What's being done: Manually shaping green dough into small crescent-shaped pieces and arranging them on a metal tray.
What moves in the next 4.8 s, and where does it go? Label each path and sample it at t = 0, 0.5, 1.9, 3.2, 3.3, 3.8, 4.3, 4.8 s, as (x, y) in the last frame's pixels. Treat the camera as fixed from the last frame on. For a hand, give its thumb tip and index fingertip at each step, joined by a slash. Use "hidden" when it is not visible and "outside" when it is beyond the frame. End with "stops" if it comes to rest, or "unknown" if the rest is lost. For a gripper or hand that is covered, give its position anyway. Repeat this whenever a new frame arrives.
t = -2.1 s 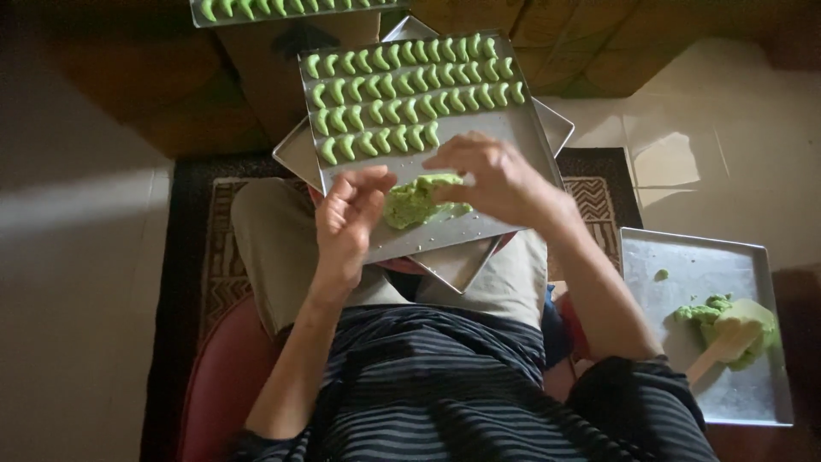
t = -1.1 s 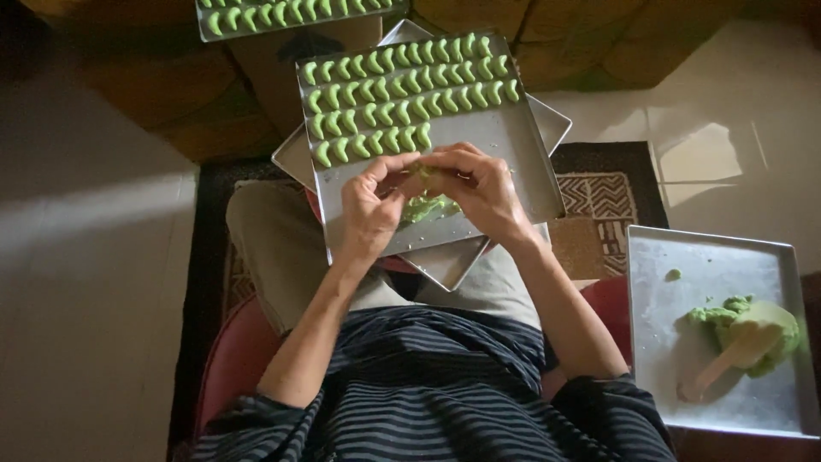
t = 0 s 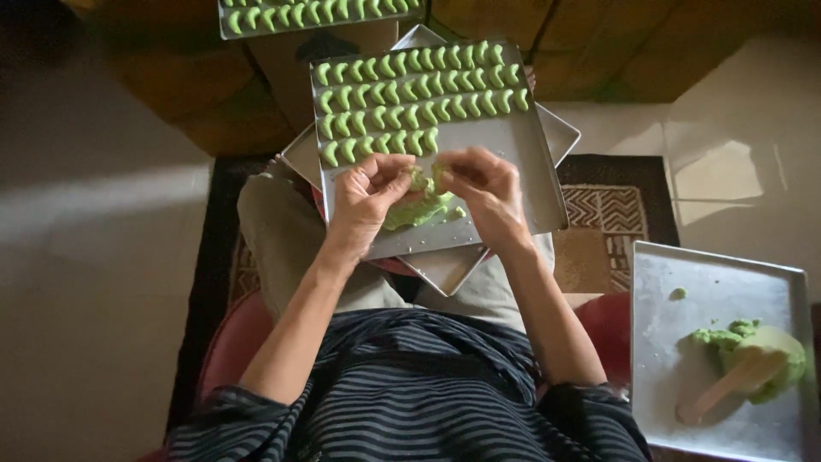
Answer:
small green dough piece: (421, 177) (395, 178) hidden hidden hidden (369, 206) (385, 205) (405, 174)
left hand: (416, 173)/(416, 161) (391, 180)/(394, 162) (332, 142)/(413, 116) (302, 128)/(366, 91) (345, 141)/(415, 118) (313, 132)/(379, 105) (344, 137)/(411, 116) (385, 179)/(404, 181)
right hand: (437, 176)/(436, 163) (416, 188)/(408, 177) (378, 267)/(364, 189) (382, 289)/(370, 209) (383, 272)/(376, 193) (385, 302)/(367, 208) (386, 205)/(378, 187) (404, 189)/(403, 164)

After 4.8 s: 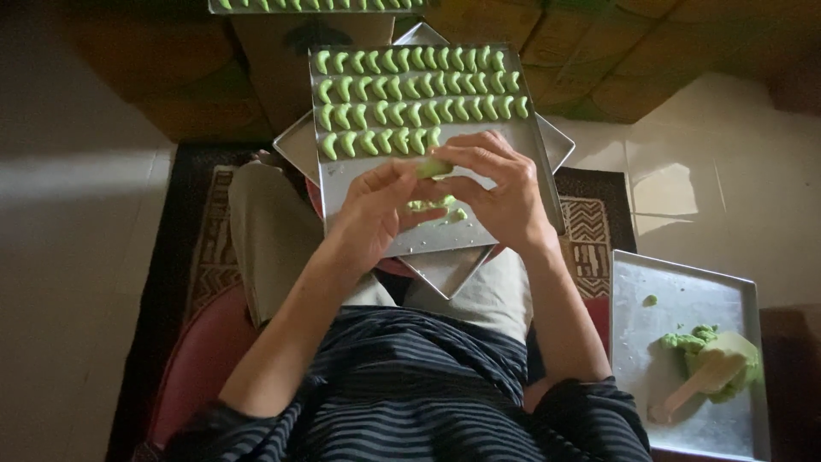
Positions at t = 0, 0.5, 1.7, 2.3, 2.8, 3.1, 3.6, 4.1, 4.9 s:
small green dough piece: (434, 168) (434, 160) (416, 163) (408, 162) (404, 166) (413, 166) (421, 178) (422, 145) (447, 132)
left hand: (412, 172)/(428, 176) (416, 182)/(431, 162) (413, 175)/(416, 165) (413, 165)/(420, 170) (405, 167)/(409, 173) (409, 167)/(421, 175) (413, 173)/(423, 172) (410, 155)/(423, 142) (373, 176)/(381, 164)
right hand: (432, 184)/(434, 157) (442, 160)/(444, 144) (407, 175)/(400, 153) (406, 168)/(408, 156) (429, 184)/(425, 157) (411, 177)/(410, 165) (422, 187)/(425, 125) (418, 156)/(428, 155) (450, 136)/(453, 140)

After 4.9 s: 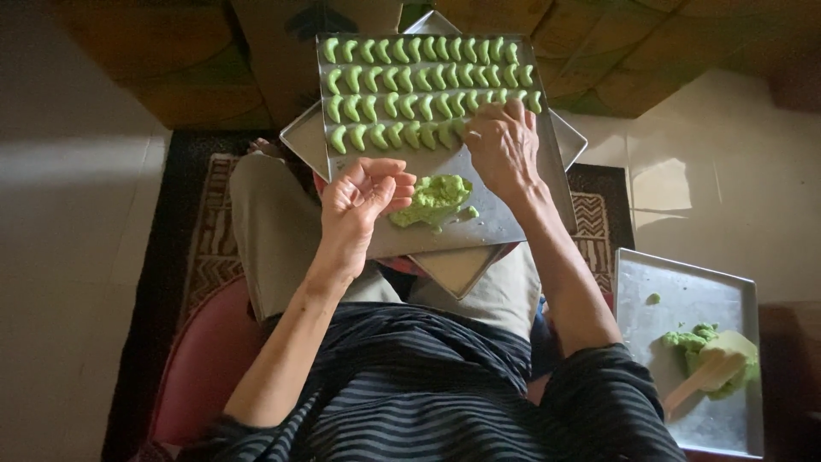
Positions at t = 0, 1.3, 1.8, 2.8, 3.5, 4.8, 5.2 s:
small green dough piece: hidden hidden (461, 192) hidden (474, 185) (428, 188) (420, 192)
left hand: (392, 177)/(400, 164) (414, 193)/(429, 181) (463, 193)/(465, 192) (459, 172)/(466, 153) (462, 180)/(475, 151) (393, 111)/(455, 91) (399, 123)/(470, 105)
right hand: (465, 134)/(468, 138) (540, 164)/(517, 167) (516, 186)/(496, 195) (448, 178)/(449, 161) (488, 190)/(490, 186) (443, 247)/(429, 191) (453, 244)/(427, 174)

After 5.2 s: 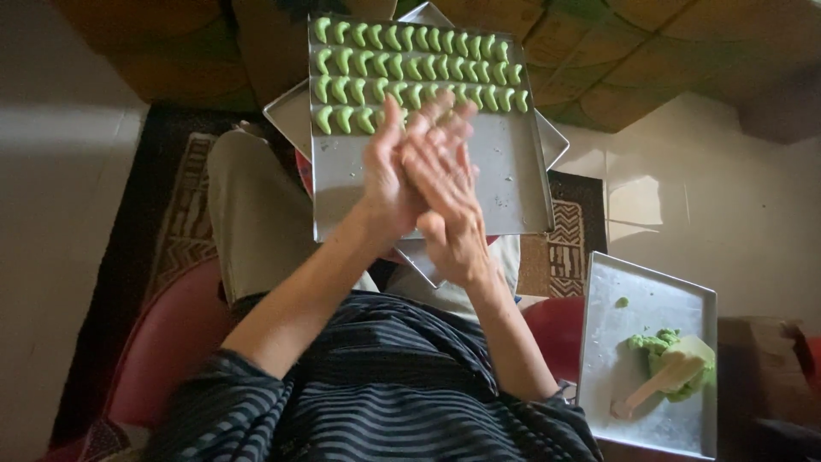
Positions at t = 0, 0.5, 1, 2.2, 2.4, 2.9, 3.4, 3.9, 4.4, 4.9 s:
small green dough piece: (400, 172) (390, 176) hidden (438, 148) (442, 144) (443, 148) (477, 120) (462, 119) (462, 118) (471, 116)
left hand: (384, 100)/(455, 91) (342, 81)/(415, 62) (376, 102)/(443, 96) (414, 104)/(449, 114) (423, 138)/(443, 145) (433, 148)/(441, 146) (388, 137)/(395, 123) (360, 143)/(366, 129) (352, 156)/(362, 142) (385, 171)/(400, 150)
right hand: (429, 223)/(408, 154) (425, 248)/(392, 177) (409, 247)/(398, 155) (439, 150)/(443, 133) (447, 147)/(448, 129) (449, 142)/(451, 132) (486, 116)/(477, 115) (468, 110)/(457, 108) (463, 129)/(468, 129) (435, 177)/(442, 150)

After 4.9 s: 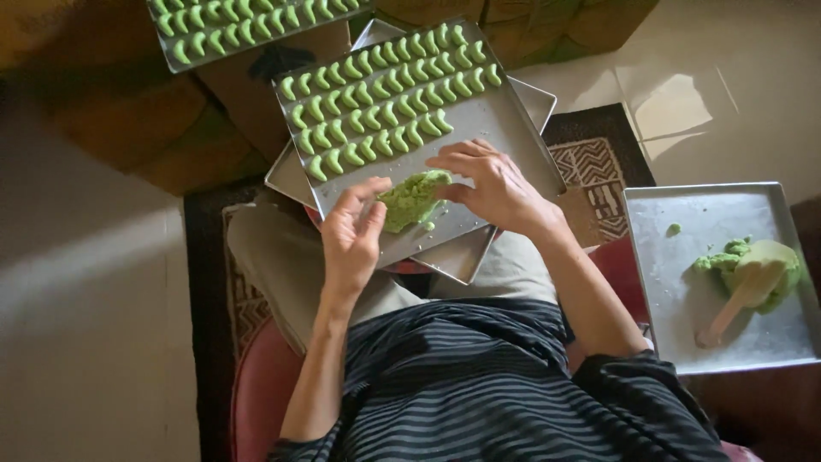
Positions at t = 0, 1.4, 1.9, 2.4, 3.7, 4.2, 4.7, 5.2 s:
small green dough piece: hidden (426, 176) (420, 175) hidden hidden (385, 195) (391, 198) (396, 200)
left hand: (382, 205)/(389, 183) (426, 186)/(425, 159) (407, 175)/(415, 166) (385, 159)/(420, 141) (351, 141)/(406, 115) (313, 139)/(367, 104) (349, 146)/(408, 118) (340, 140)/(395, 114)
right hand: (430, 192)/(428, 165) (430, 171)/(432, 159) (415, 177)/(424, 162) (412, 172)/(417, 158) (395, 262)/(374, 186) (415, 284)/(388, 205) (403, 281)/(385, 193) (422, 212)/(412, 172)

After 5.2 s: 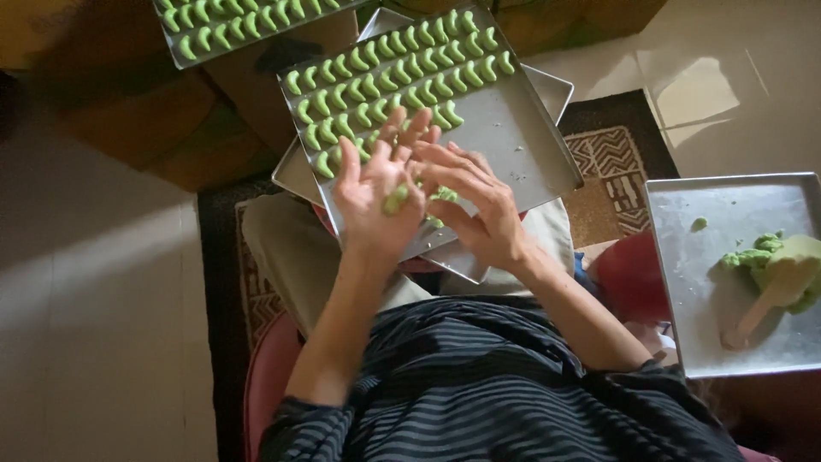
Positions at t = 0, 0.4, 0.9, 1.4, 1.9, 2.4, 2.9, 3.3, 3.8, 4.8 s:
small green dough piece: (396, 198) (413, 183) (423, 172) (427, 173) (421, 167) (482, 106) (463, 109) stops
left hand: (335, 136)/(393, 107) (380, 145)/(408, 135) (406, 172)/(424, 168) (407, 178)/(432, 171) (412, 173)/(427, 154) (376, 191)/(372, 163) (363, 192)/(362, 170) (367, 192)/(362, 168) (397, 192)/(386, 161) (399, 196)/(389, 169)
right hand: (422, 210)/(411, 168) (414, 180)/(409, 163) (420, 177)/(420, 160) (415, 184)/(412, 157) (429, 159)/(429, 145) (487, 98)/(481, 96) (467, 97)/(462, 96) (467, 100)/(455, 103) (439, 179)/(431, 166) (446, 174)/(439, 168)

